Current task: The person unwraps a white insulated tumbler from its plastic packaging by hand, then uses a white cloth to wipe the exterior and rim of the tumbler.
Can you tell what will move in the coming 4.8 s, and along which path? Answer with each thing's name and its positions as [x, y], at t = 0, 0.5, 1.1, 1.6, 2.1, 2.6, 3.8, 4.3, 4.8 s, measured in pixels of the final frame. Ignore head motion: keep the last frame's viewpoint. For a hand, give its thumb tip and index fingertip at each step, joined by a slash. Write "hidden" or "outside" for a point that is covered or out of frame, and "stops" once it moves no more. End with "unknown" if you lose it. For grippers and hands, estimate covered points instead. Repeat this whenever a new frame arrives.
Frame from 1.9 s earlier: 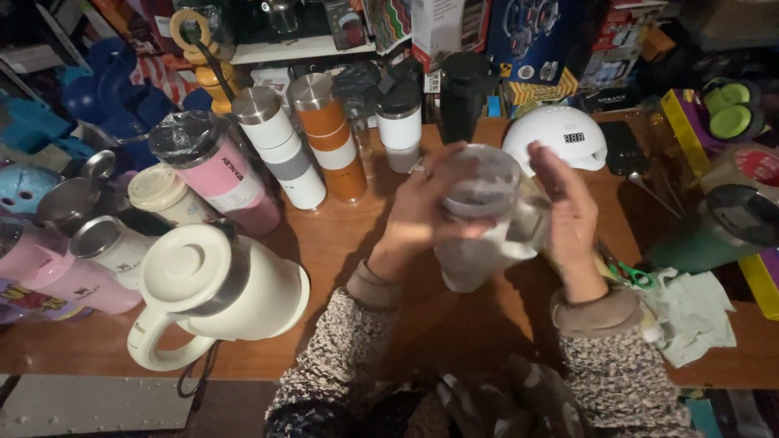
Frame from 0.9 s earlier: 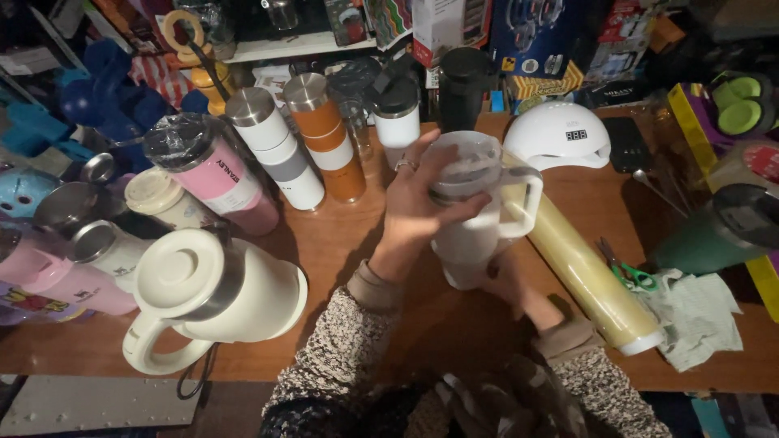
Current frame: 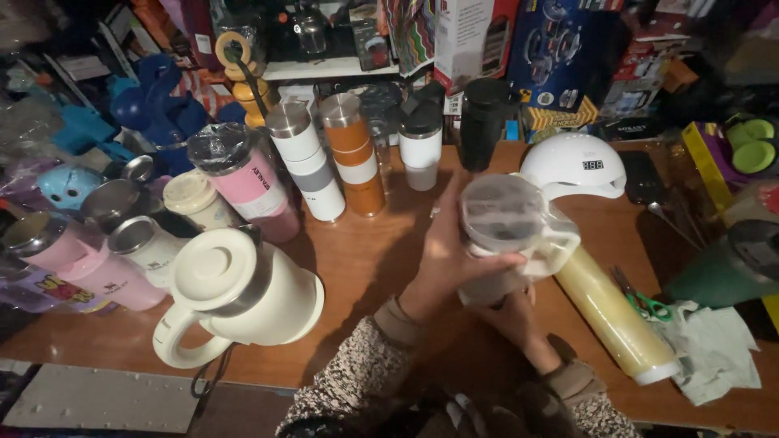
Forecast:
white handled tumbler in plastic wrap: [502, 241] [504, 234] [493, 223] [488, 223] [478, 222] [455, 204] [263, 163] [273, 202] [273, 202]
left hand: [532, 263]/[471, 169] [521, 267]/[478, 174] [515, 255]/[472, 176] [507, 280]/[476, 186] [478, 289]/[455, 215] [437, 293]/[418, 233] [403, 286]/[373, 236] [404, 293]/[371, 248] [438, 294]/[407, 243]
right hand: [469, 306]/[496, 282] [530, 342]/[521, 325] [499, 240]/[516, 208] [508, 272]/[568, 179] [499, 247]/[498, 146] [487, 222]/[470, 123] [304, 191]/[277, 126] [313, 193]/[295, 115] [500, 314]/[512, 272]

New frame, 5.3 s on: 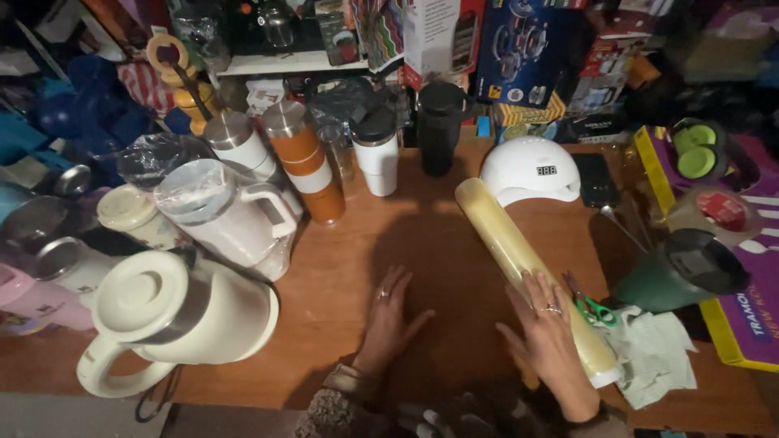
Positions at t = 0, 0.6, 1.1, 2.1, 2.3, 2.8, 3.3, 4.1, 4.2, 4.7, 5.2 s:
dark green tumbler with black lid: [679, 273] [679, 273] [679, 273] [541, 314] [498, 314] [447, 334] [455, 333] [440, 310] [432, 318] [441, 318] [453, 321]
white cloth: [652, 353] [652, 353] [652, 353] [652, 353] [652, 353] [668, 322] [615, 330] [464, 350] [470, 305] [460, 338] [499, 248]
small translucent lid slider: [699, 262] hidden hidden [509, 330] [478, 322] [461, 324] [468, 323] [456, 296] [458, 298] [464, 305] [471, 314]
left hand: [431, 312]/[410, 273] [475, 331]/[459, 298] [448, 323]/[431, 292] [506, 347]/[485, 273] [489, 350]/[459, 279] [466, 345]/[441, 279] [473, 351]/[448, 280] [459, 336]/[429, 269] [462, 340]/[434, 272] [461, 333]/[441, 277] [469, 344]/[442, 275]
right hand: [502, 328]/[510, 285] [540, 324]/[550, 274] [654, 255]/outside [496, 362]/[516, 279] [555, 345]/[581, 261] [659, 340]/[680, 302] unknown

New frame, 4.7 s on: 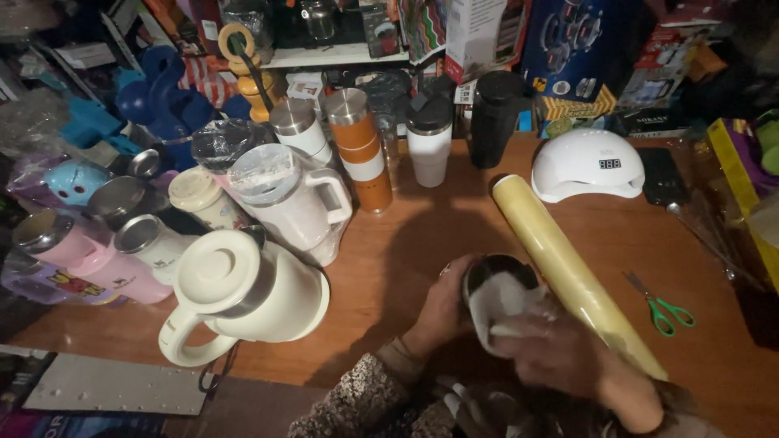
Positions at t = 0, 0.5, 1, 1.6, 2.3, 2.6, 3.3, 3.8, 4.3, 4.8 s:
white cloth: [502, 309] [559, 226] [557, 264] [548, 265] [559, 264] [553, 262] [515, 292] [518, 303] [681, 312] [696, 323]
small translucent lid slider: [496, 288] [502, 297] [507, 304] [503, 300] [500, 300] [501, 297] hidden hidden [484, 286] [497, 295]
left hand: [488, 315]/[477, 258] [494, 327]/[478, 256] [499, 330]/[482, 264] [497, 328]/[476, 261] [493, 328]/[477, 261] [492, 324]/[474, 259] [492, 327]/[473, 262] [491, 327]/[474, 261] [487, 317]/[462, 253] [493, 326]/[470, 257]
right hand: [515, 362]/[503, 346] [544, 269]/[528, 236] [530, 305]/[515, 270] [545, 304]/[525, 271] [541, 302]/[523, 269] [542, 298]/[524, 267] [511, 333]/[484, 299] [523, 344]/[497, 311] [681, 322]/[687, 282] [507, 333]/[508, 316]

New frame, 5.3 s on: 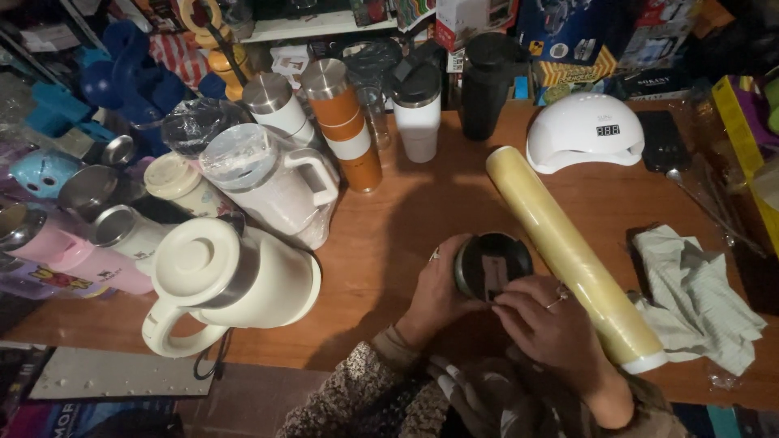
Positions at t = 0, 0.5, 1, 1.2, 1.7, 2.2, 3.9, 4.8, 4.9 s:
dark green tumbler with black lid: [491, 268] [490, 268] [483, 259] [470, 249] [466, 251] [467, 257] [464, 257] [474, 272] [474, 272]
white cloth: [694, 298] [694, 298] [694, 298] [694, 298] [694, 298] [694, 298] hidden [499, 271] [499, 271]
small translucent lid slider: [494, 276] [495, 279] [490, 286] [476, 320] [615, 237] [618, 242] hidden hidden hidden
left hand: [494, 305]/[468, 238] [490, 306]/[468, 238] [488, 295]/[457, 232] [484, 284]/[444, 223] [483, 283]/[446, 227] [478, 291]/[443, 231] [471, 291]/[440, 228] [483, 296]/[460, 236] [483, 294]/[459, 237]
right hand: [498, 308]/[502, 301] [499, 313]/[504, 303] [496, 322]/[501, 312] [501, 347]/[497, 325] [637, 252]/[646, 244] [628, 267]/[634, 257] unknown

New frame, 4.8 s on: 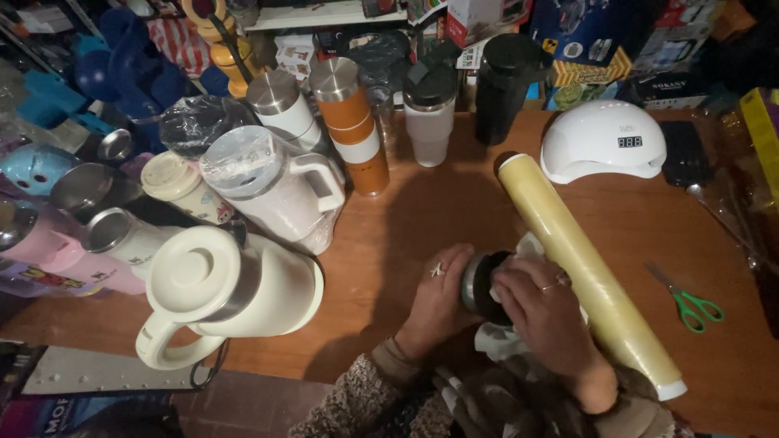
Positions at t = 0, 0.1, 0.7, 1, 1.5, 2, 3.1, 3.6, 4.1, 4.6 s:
dark green tumbler with black lid: [483, 286] [483, 286] [474, 276] [474, 275] [481, 285] [471, 267] [489, 291] [490, 291] [487, 284] [498, 294]
white cloth: [517, 298] [516, 298] [507, 293] [506, 297] [531, 297] [529, 309] [528, 301] [535, 284] [566, 283] [533, 285]
left hand: [491, 311]/[469, 249] [491, 308]/[469, 249] [479, 306]/[460, 246] [482, 312]/[462, 245] [487, 315]/[469, 249] [475, 306]/[443, 238] [494, 317]/[478, 255] [489, 318]/[474, 254] [486, 316]/[471, 252] [497, 320]/[482, 256]
right hand: [499, 292]/[497, 278] [497, 298]/[495, 281] [504, 329]/[486, 307] [500, 334]/[485, 310] [517, 300]/[500, 278] [533, 337]/[523, 319] [509, 302]/[503, 288] [534, 300]/[531, 275] [556, 302]/[546, 275] [534, 285]/[520, 252]

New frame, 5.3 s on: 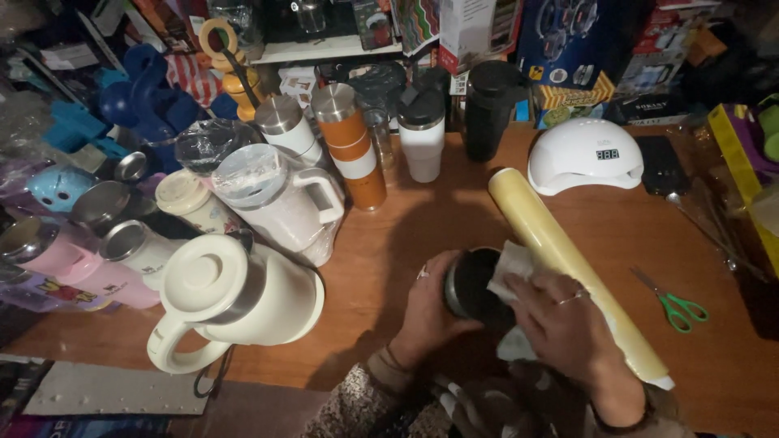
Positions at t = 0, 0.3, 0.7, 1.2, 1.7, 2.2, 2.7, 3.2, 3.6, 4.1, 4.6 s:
dark green tumbler with black lid: [475, 286] [457, 268] [471, 286] [471, 300] [471, 299] [431, 267] [439, 259] [447, 264] [441, 264] [440, 263] [460, 285]
white cloth: [515, 290] [499, 325] [535, 326] [516, 332] [549, 307] [674, 318] [689, 286] stops
small translucent lid slider: hidden hidden hidden hidden hidden [491, 284] [491, 284] [491, 284] [491, 289] [510, 292] [537, 296]
left hand: [482, 323]/[457, 253] [477, 301]/[438, 240] [476, 310]/[447, 252] [476, 311]/[462, 264] [472, 309]/[472, 274] [451, 297]/[409, 240] [466, 286]/[409, 240] [480, 297]/[414, 250] [470, 298]/[415, 244] [463, 301]/[409, 234] [480, 321]/[439, 251]
right hand: [521, 306]/[509, 278] [511, 358]/[496, 344] [540, 322]/[558, 327] [517, 345]/[511, 309] [530, 320]/[513, 296] [716, 324]/[706, 287] [526, 322]/[529, 297] [493, 310]/[517, 286] [486, 309]/[520, 283] [509, 306]/[510, 286] [568, 311]/[560, 287]

